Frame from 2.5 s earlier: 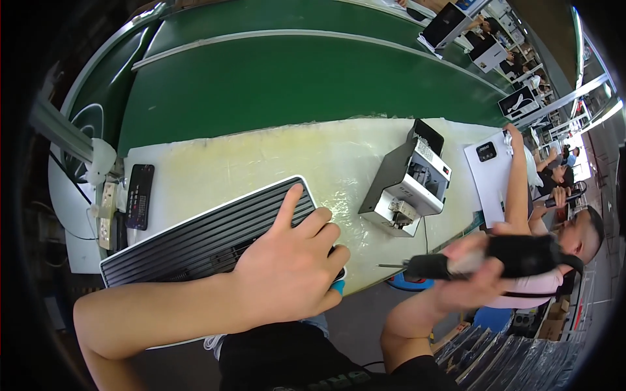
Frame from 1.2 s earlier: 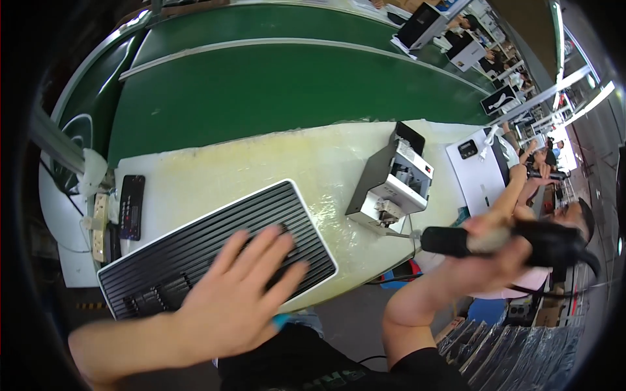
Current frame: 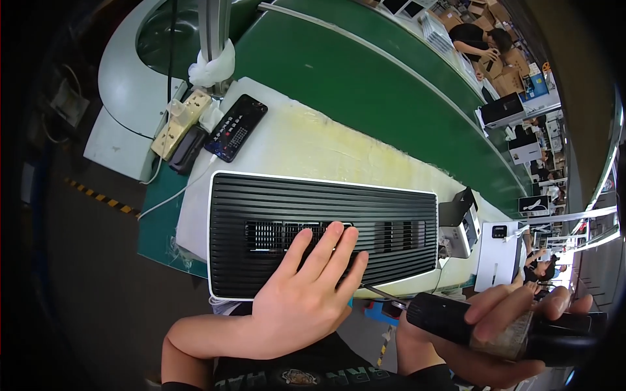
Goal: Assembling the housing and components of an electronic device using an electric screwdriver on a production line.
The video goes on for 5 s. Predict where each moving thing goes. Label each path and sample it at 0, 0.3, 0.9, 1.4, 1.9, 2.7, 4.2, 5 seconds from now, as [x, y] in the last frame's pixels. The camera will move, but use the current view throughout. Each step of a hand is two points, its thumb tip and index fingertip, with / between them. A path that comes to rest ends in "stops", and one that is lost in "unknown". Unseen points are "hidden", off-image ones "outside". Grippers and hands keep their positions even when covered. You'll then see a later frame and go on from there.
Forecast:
white appliance housing with black ribbed panels: [328, 235] [324, 236] [344, 233] [371, 227] [360, 231] [338, 228] [331, 221] [350, 262]
black electric screwdriver: [501, 330] [491, 329] [527, 319] [488, 270] [515, 340] outside [429, 284] [496, 287]
left hand: [340, 304]/[360, 261] [337, 304]/[359, 260] [269, 302]/[274, 276] [246, 281]/[240, 237] [279, 296]/[285, 255] [274, 283]/[293, 261] [200, 180]/[204, 176] [331, 161]/[327, 151]
right hand: [535, 384]/[594, 304] [516, 381]/[578, 301] [551, 325]/[565, 292] [494, 263]/[503, 267] [538, 372]/[575, 307] unknown

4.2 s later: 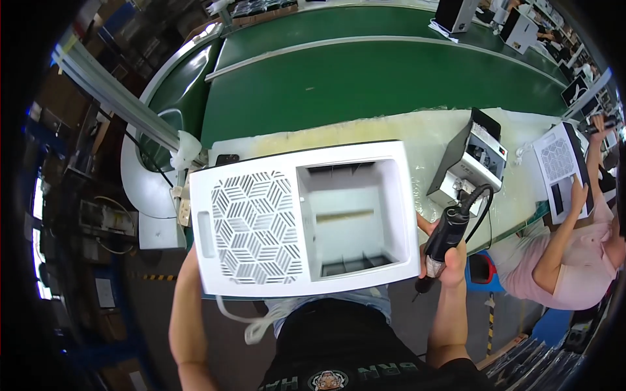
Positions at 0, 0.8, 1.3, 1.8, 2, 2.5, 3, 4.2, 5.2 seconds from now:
white appliance housing with black ribbed panels: [305, 219] [321, 250] [322, 261] [318, 265] [318, 264] [320, 264] [318, 262] [308, 262] [305, 264]
black electric screwdriver: [440, 246] [541, 217] [537, 206] [544, 168] [527, 154] [508, 142] [508, 131] [546, 195] [226, 149]
left hand: [213, 228]/[220, 225] [240, 178]/[247, 171] [393, 219]/[402, 187] [394, 220]/[404, 192] [390, 216]/[405, 190] [387, 215]/[403, 191] [390, 215]/[402, 189] [293, 238]/[297, 209] [289, 242]/[299, 211]
right hand: [454, 254]/[431, 226] [555, 212]/[569, 198] [562, 203]/[568, 173] [616, 186]/[593, 92] [596, 156]/[568, 79] [564, 127]/[555, 58] [589, 131]/[574, 73] unknown

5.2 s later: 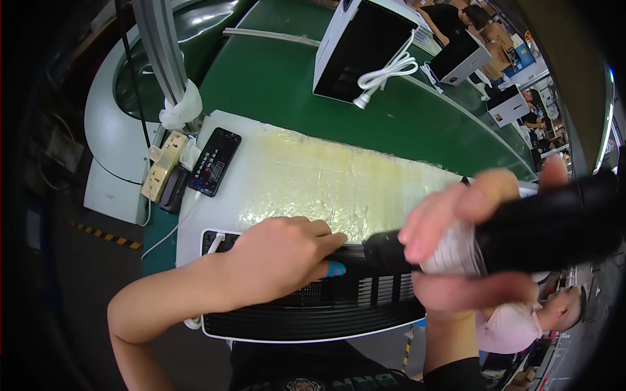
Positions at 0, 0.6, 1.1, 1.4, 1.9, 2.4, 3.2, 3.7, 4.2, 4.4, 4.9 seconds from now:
white appliance housing with black ribbed panels: [318, 291] [316, 282] [384, 265] [367, 269] [346, 273] [338, 276] [373, 258] [377, 261] [353, 275] [348, 275] [343, 274]
black electric screwdriver: [484, 242] [504, 262] [515, 302] [529, 299] [444, 254] [412, 267] [504, 267] [520, 299] [452, 304] [389, 300] [347, 274]
left hand: [319, 272]/[338, 241] [216, 259]/[205, 214] [309, 269]/[285, 234] [301, 269]/[288, 235] [316, 270]/[303, 238] [314, 270]/[301, 241] [290, 267]/[273, 233] [296, 266]/[281, 232] [313, 272]/[302, 240] stops
right hand: [540, 287]/[532, 117] [516, 259]/[524, 255] [545, 309]/[549, 284] unknown

